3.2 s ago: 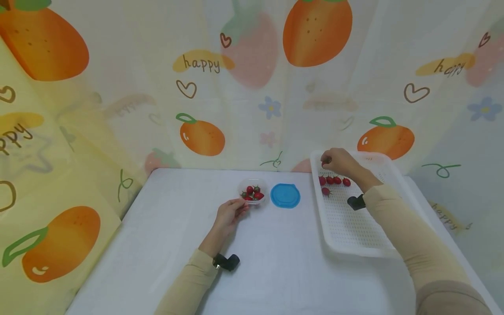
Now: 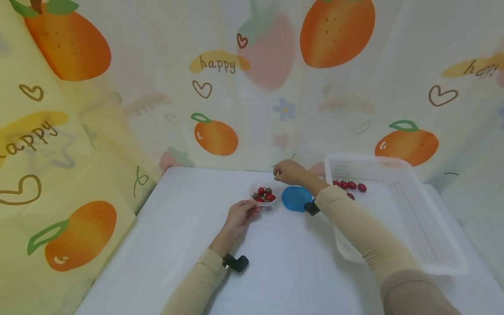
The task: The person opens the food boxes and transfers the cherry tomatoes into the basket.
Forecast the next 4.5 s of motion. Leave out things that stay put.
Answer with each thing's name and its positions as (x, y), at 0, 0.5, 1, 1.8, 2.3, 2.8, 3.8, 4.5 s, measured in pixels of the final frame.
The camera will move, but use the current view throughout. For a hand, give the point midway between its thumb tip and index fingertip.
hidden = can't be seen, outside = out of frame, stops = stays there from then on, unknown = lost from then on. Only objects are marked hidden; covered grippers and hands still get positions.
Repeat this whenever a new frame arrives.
large red cherry tomato: (271, 198) (271, 198) hidden hidden hidden hidden (280, 183) (316, 173)
right hand: (270, 177) (260, 193) (258, 195) (254, 194) (257, 192) (260, 189) (272, 180) (306, 167)

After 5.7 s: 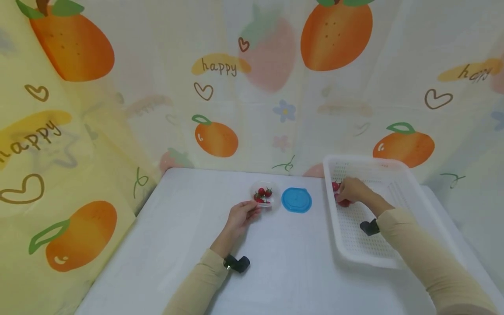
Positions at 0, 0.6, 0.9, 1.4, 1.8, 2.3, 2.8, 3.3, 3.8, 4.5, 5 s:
red cherry tomato: (259, 200) (259, 200) (259, 200) (259, 200) (259, 200) (259, 200) (259, 200) (258, 199) hidden hidden (264, 190)
right hand: (333, 200) (332, 202) (334, 196) (327, 169) (304, 167) (275, 175) (258, 190) (253, 201) (251, 202) (251, 201) (256, 189)

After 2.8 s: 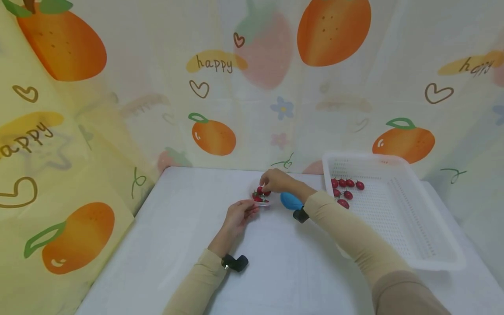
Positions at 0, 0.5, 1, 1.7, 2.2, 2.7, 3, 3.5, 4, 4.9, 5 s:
red cherry tomato: (257, 199) (256, 197) hidden hidden (262, 189) (284, 174) (303, 171) (330, 174) (350, 182) (353, 188) (353, 188)
right hand: (257, 188) (252, 200) (250, 200) (250, 199) (255, 188) (276, 173) (295, 170) (320, 173) (341, 182) (347, 193) (346, 192)

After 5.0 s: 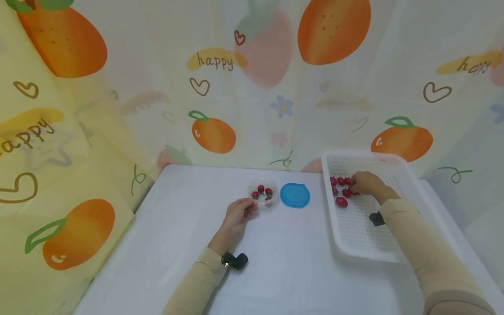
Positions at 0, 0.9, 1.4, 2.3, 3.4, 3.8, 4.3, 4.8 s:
right hand: (345, 191) (339, 170) (315, 163) (265, 177) (251, 198) (250, 197) (251, 197) (256, 189)

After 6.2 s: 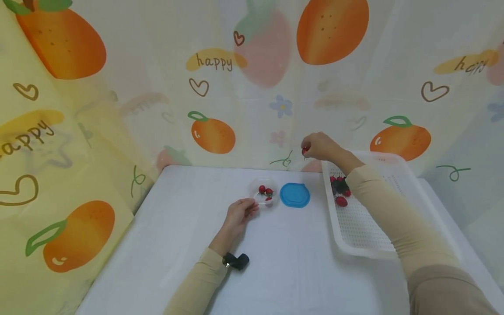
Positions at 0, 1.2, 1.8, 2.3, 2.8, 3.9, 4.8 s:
red cherry tomato: (305, 151) (358, 180) (359, 189) stops
right hand: (298, 152) (351, 179) (353, 188) (356, 179) (327, 159) (261, 184) (258, 197)

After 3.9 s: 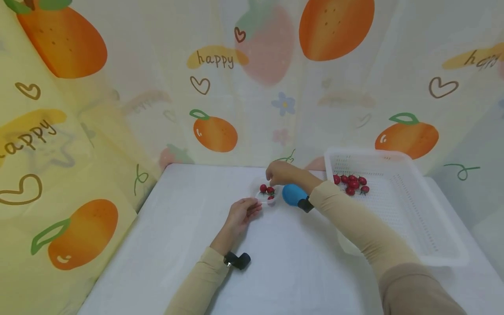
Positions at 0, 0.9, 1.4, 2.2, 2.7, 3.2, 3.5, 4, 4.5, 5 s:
red cherry tomato: (271, 198) hidden hidden hidden (276, 184) (298, 168) (318, 163) (350, 173) (359, 196) (359, 201)
right hand: (264, 183) (260, 196) (261, 199) (259, 193) (268, 182) (291, 168) (310, 163) (340, 173) (349, 196) (349, 200)

